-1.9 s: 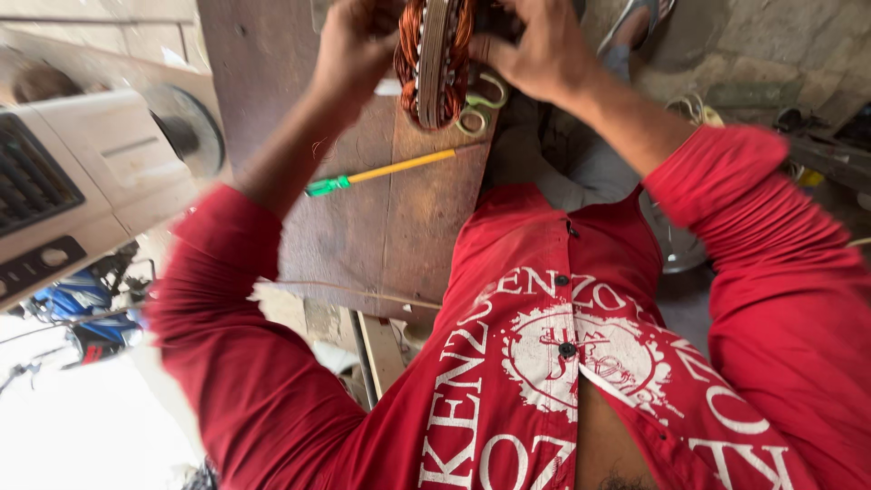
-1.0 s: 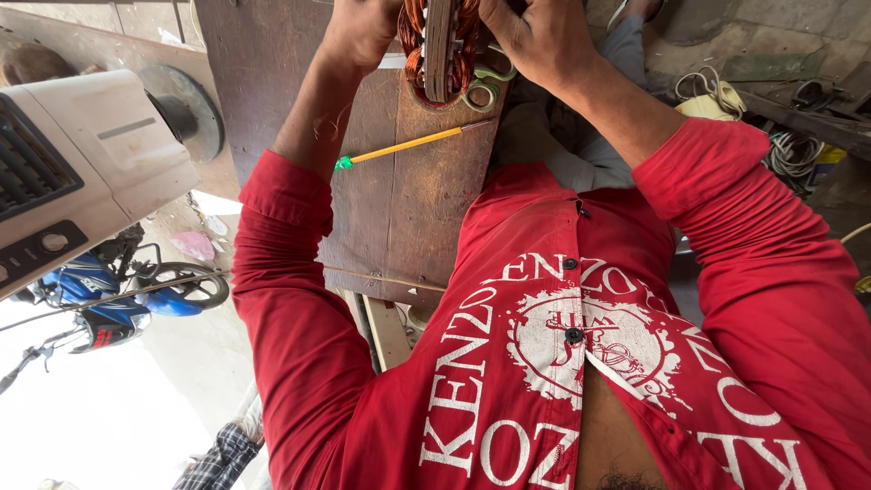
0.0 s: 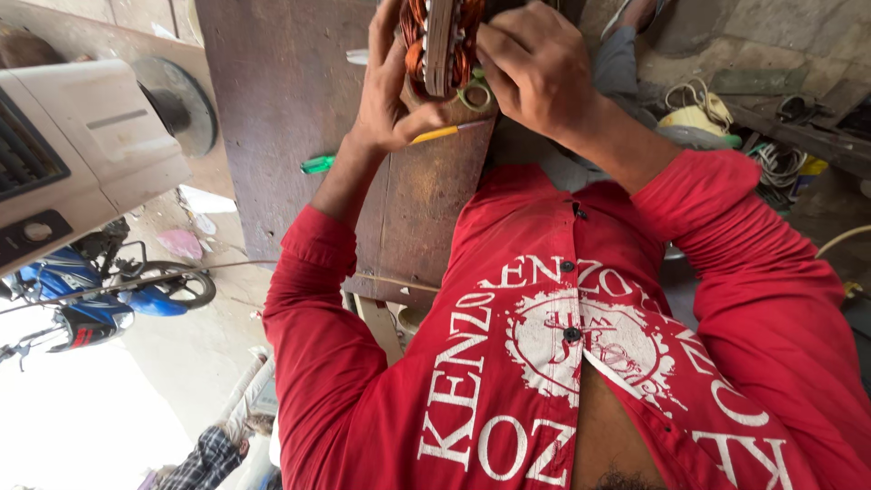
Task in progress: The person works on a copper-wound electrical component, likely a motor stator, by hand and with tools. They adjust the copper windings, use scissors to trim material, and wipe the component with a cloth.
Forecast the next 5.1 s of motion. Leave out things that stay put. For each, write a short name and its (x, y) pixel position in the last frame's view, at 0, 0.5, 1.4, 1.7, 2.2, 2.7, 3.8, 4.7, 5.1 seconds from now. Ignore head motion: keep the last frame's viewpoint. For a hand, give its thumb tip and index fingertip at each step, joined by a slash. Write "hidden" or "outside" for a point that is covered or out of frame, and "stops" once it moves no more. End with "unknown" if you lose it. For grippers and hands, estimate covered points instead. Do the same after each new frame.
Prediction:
copper-wound motor stator: (440, 34) (442, 47) (443, 20) (442, 10) outside outside outside outside outside
left hand: (443, 117)/(425, 21) (458, 119)/(431, 31) (481, 102)/outside (465, 100)/(422, 3) (483, 81)/outside (408, 36)/(430, 22) (388, 30)/(427, 18) (401, 33)/(431, 12) (409, 32)/(433, 31)
right hand: (485, 51)/(483, 30) (488, 72)/(480, 56) (487, 74)/(473, 36) (490, 80)/(472, 38) (526, 53)/(524, 27) outside outside outside outside

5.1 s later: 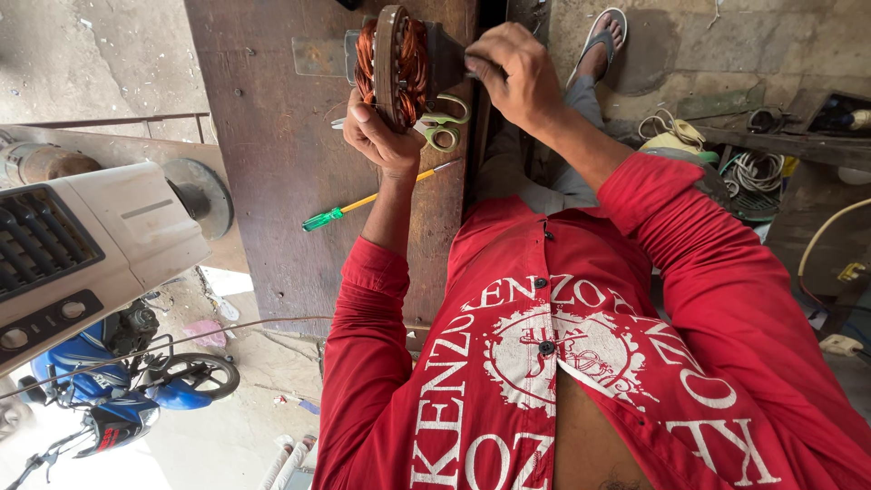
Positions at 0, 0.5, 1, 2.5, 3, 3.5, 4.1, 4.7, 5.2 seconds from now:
copper-wound motor stator: (392, 68) (387, 69) (384, 76) (389, 59) (390, 57) (392, 56) (394, 55) (403, 59) (411, 32)
metal vise handle: (471, 71) (455, 51) (470, 66) (467, 91) (467, 96) (465, 96) (457, 111) (468, 90) (490, 79)
left hand: (361, 106)/(385, 100) (371, 109)/(367, 100) (356, 112)/(380, 112) outside/(378, 23) outside/(380, 32) outside/(378, 26) outside/(381, 30) outside/(390, 34) (418, 109)/(389, 61)
right hand: (465, 58)/(471, 45) (436, 104)/(455, 37) (452, 134)/(448, 127) (468, 108)/(483, 47) (471, 124)/(475, 66) (466, 127)/(460, 94) (457, 126)/(465, 84) (461, 108)/(477, 63) (449, 115)/(457, 74)

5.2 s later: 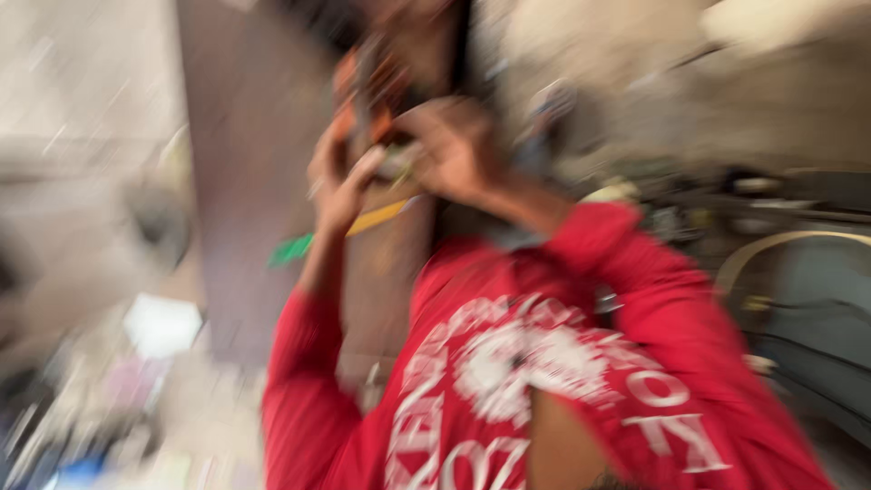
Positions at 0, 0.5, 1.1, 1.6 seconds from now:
copper-wound motor stator: (367, 98) (356, 118) (363, 117) (363, 123)
metal vise handle: (438, 135) (459, 121) stops
left hand: (377, 160)/(351, 122) (368, 167)/(351, 138) (373, 174)/(350, 143) (381, 177)/(344, 144)
right hand: (404, 163)/(408, 129) (387, 167)/(384, 147) (392, 167)/(389, 148) (395, 168)/(393, 149)

